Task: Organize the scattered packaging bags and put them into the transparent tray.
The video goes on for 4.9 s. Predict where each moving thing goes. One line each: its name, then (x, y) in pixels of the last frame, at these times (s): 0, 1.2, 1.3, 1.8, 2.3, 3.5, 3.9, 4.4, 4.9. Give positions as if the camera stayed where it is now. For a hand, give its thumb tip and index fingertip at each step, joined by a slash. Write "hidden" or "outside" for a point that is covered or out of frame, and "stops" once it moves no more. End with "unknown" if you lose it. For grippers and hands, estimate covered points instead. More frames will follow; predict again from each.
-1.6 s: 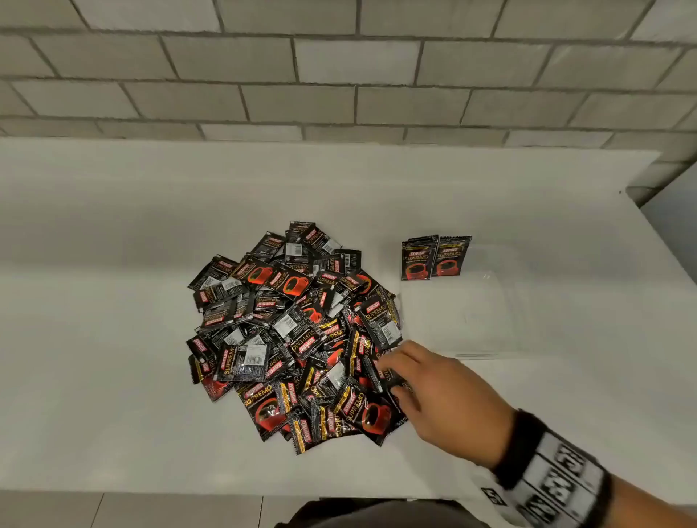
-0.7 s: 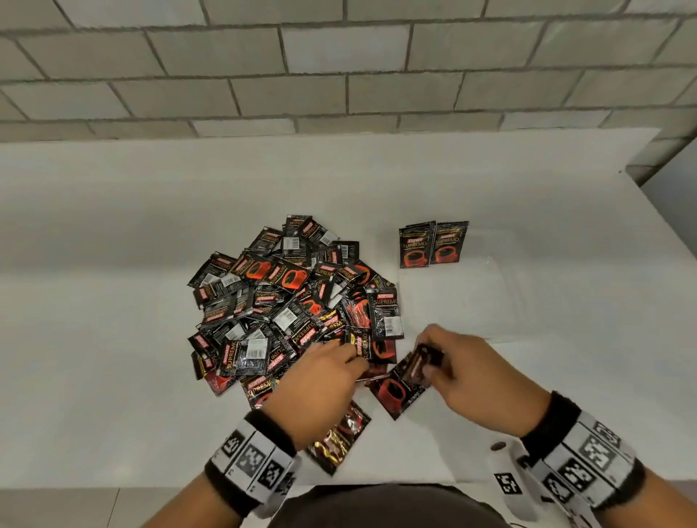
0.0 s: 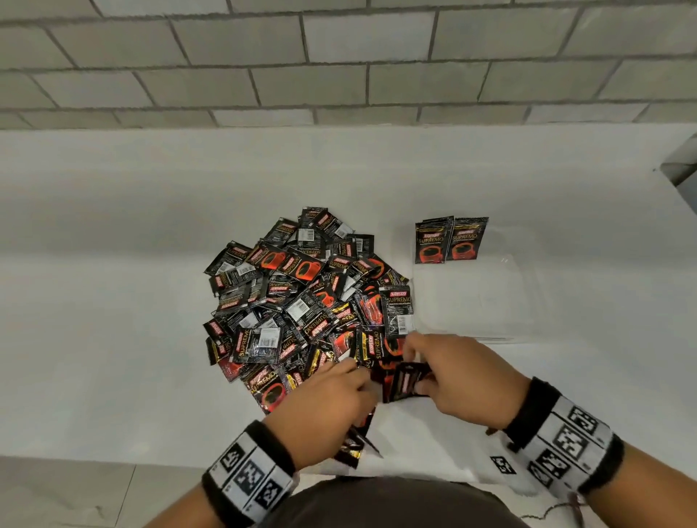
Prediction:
bunch of black and red coffee sachets: (405, 380) (378, 368) (379, 368) (359, 354) (360, 354) (348, 355) (387, 334) (506, 303) (515, 317)
bunch of black and red coffee sachets: (359, 419) (326, 347) (307, 342) (318, 363) (297, 349) (323, 394) (308, 298) (474, 274) (511, 286)
left hand: (342, 415)/(356, 421) (319, 357)/(326, 328) (309, 355)/(307, 340) (315, 375)/(318, 352) (295, 370)/(293, 357) (314, 406)/(326, 398) (319, 313)/(315, 299) (474, 290)/(469, 256) (499, 306)/(497, 270)
right hand: (419, 383)/(409, 359) (389, 373)/(377, 342) (386, 374)/(378, 346) (373, 364)/(350, 312) (366, 362)/(354, 345) (376, 367)/(347, 330) (385, 357)/(384, 325) (505, 322)/(505, 290) (546, 295)/(514, 260)

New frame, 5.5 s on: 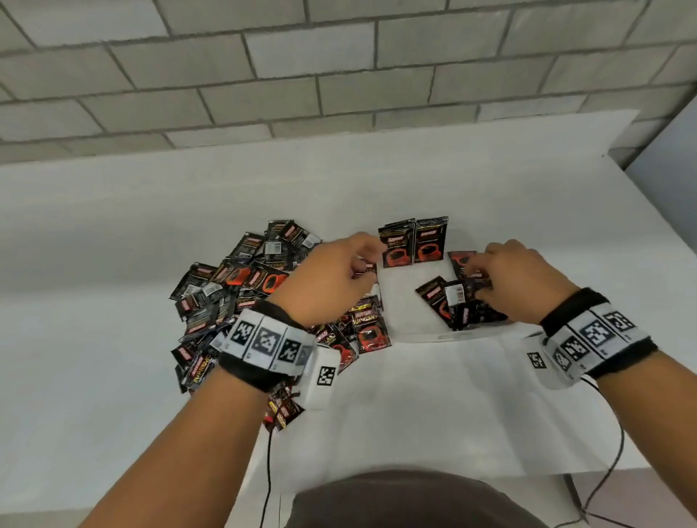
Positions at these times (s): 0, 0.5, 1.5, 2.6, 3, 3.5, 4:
bunch of black and red coffee sachets: hidden (322, 360) (311, 352) (277, 327) (267, 331) (259, 323) (288, 375)
bunch of black and red coffee sachets: hidden (292, 402) (260, 367) (246, 364) (197, 368) (215, 377) (174, 383)
left hand: (371, 274)/(383, 247) (306, 418)/(288, 372) (270, 378)/(267, 373) (255, 369)/(260, 359) (192, 381)/(183, 377) (212, 390)/(208, 373) (176, 399)/(176, 383)
right hand: (476, 291)/(468, 273) (326, 366)/(318, 344) (332, 342)/(330, 346) (296, 330)/(278, 304) (291, 332)/(276, 310) (283, 338)/(263, 310) (313, 381)/(294, 343)

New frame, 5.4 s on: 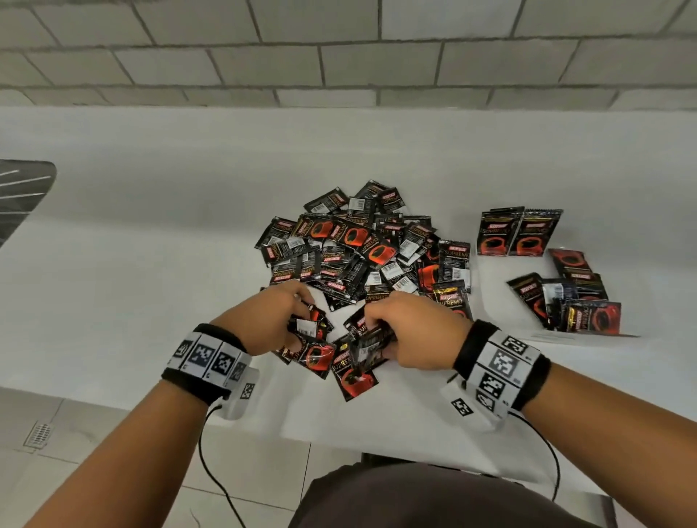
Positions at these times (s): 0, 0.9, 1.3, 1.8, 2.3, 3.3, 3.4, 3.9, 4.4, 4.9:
bunch of black and red coffee sachets: (370, 342) (597, 300) (607, 315) stops
bunch of black and red coffee sachets: (308, 327) (373, 251) (623, 259) (622, 292) (602, 287) stops
bunch of black and red coffee sachets: hidden (325, 319) (325, 319) (325, 319) (363, 367) (327, 330) (323, 332) (302, 274) (313, 284) (296, 261)
small bunch of black and red coffee sachets: hidden hidden hidden hidden hidden (381, 335) (384, 346) (372, 340) (380, 351) (394, 341)
left hand: (296, 348)/(307, 326) (373, 263)/(363, 239) (591, 271)/(589, 246) (613, 317)/(603, 245) (364, 373)/(373, 328) (321, 332)/(319, 301) (321, 336)/(319, 303) (309, 281)/(310, 251) (318, 291)/(325, 262) (305, 271)/(305, 242)
right hand: (386, 349)/(375, 333) (609, 334)/(583, 275) (647, 320)/(647, 266) (626, 316)/(615, 274) (497, 310)/(476, 301) (380, 342)/(378, 309) (382, 344)/(381, 310) (375, 363)/(369, 332) (382, 370)/(366, 332) (393, 348)/(384, 331)

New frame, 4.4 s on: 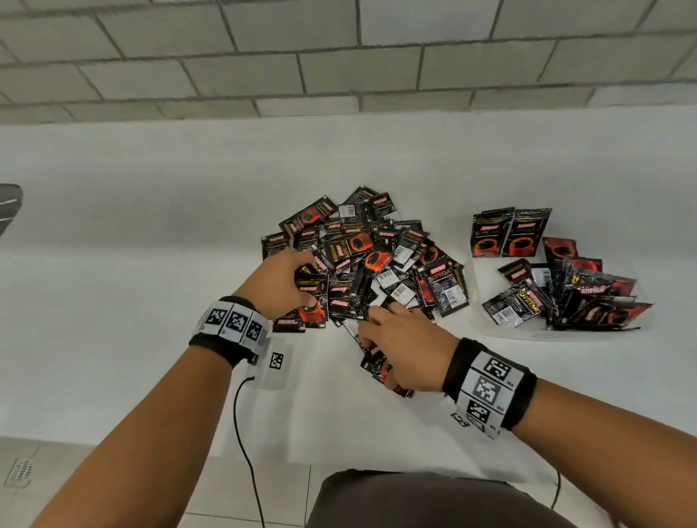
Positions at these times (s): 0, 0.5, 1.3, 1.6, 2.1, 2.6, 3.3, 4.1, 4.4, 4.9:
bunch of black and red coffee sachets: (309, 298) (291, 277) (340, 302) (337, 301) (352, 304) (346, 297) (341, 276) (586, 280) (580, 291) (517, 290)
small bunch of black and red coffee sachets: (383, 365) (397, 353) (393, 329) (555, 269) (596, 304) (627, 297) (627, 297) hidden hidden hidden
bunch of black and red coffee sachets: hidden hidden hidden hidden hidden (428, 281) (433, 296) (626, 289) (623, 293) (611, 292)
left hand: (314, 305)/(319, 274) (301, 287)/(298, 256) (334, 313)/(352, 276) (338, 314)/(347, 268) (349, 317)/(362, 282) (349, 309)/(348, 268) (349, 293)/(346, 259) (573, 310)/(568, 273) (600, 359)/(576, 254) (452, 241)/(439, 211)
right hand: (386, 383)/(367, 344) (396, 359)/(386, 343) (387, 341)/(394, 321) (545, 282)/(551, 268) (600, 330)/(608, 293) (444, 283)/(419, 257) (444, 283)/(434, 282) (613, 325)/(622, 286) (612, 332)/(622, 282) (537, 295)/(548, 276)

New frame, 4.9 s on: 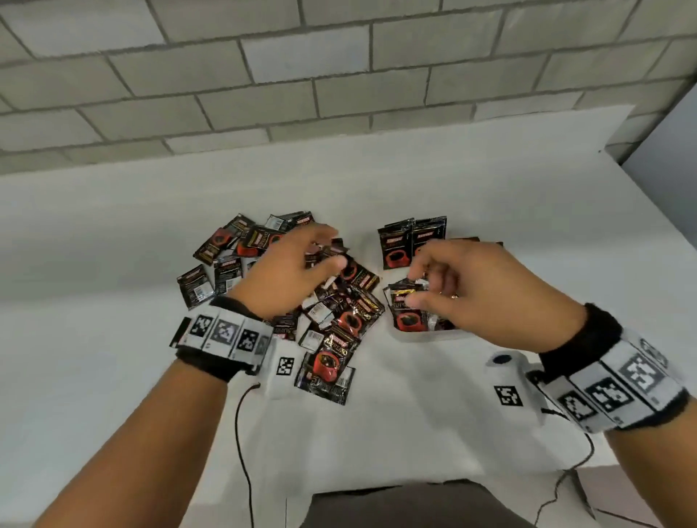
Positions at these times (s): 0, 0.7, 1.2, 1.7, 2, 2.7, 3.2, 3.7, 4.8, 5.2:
bunch of black and red coffee sachets: hidden hidden (306, 295) (311, 292) (303, 285) (309, 332) (274, 308) (288, 304) (352, 318) (505, 290)
bunch of black and red coffee sachets: hidden hidden (287, 310) (291, 298) (271, 282) (261, 365) (274, 361) (230, 335) (220, 301) (402, 244)
left hand: (344, 259)/(335, 231) (323, 276)/(318, 249) (288, 348)/(302, 279) (279, 311)/(291, 281) (248, 291)/(267, 267) (249, 357)/(264, 313) (270, 389)/(264, 317) (227, 343)/(224, 325) (221, 308)/(211, 291) (394, 256)/(389, 231)
right hand: (406, 303)/(414, 284) (342, 372)/(329, 330) (323, 330)/(316, 287) (335, 302)/(319, 286) (321, 282)/(313, 257) (316, 342)/(321, 312) (288, 308)/(266, 265) (304, 306)/(293, 284) (348, 328)/(338, 304) (508, 307)/(488, 285)

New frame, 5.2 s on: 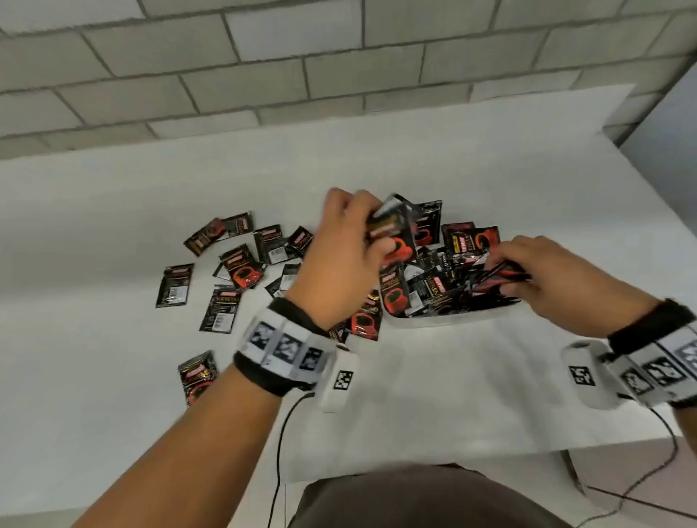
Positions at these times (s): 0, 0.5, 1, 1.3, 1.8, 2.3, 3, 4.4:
bunch of black and red coffee sachets: (499, 274) (484, 278) (438, 282) stops
bunch of black and red coffee sachets: (393, 229) (436, 279) (394, 279) (394, 279) (394, 279) (394, 279) (394, 279) hidden
bunch of black and red coffee sachets: (316, 357) (316, 357) (316, 357) (305, 360) (313, 328) (306, 378) (308, 341) (283, 276)
bunch of black and red coffee sachets: (198, 377) (198, 377) (203, 373) (206, 370) (258, 347) (240, 354) (190, 354) (201, 299)
left hand: (385, 241)/(380, 215) (456, 308)/(436, 253) (285, 330)/(275, 283) (227, 393)/(219, 335) (275, 364)/(279, 316) (265, 369)/(254, 343) (209, 374)/(213, 308) (221, 307)/(229, 261)
right hand: (501, 292)/(482, 269) (485, 283)/(476, 254) (405, 301)/(396, 279) (305, 369)/(293, 343) (313, 332)/(310, 325) (319, 376)/(297, 355) (311, 342)/(299, 311) (283, 284)/(279, 262)

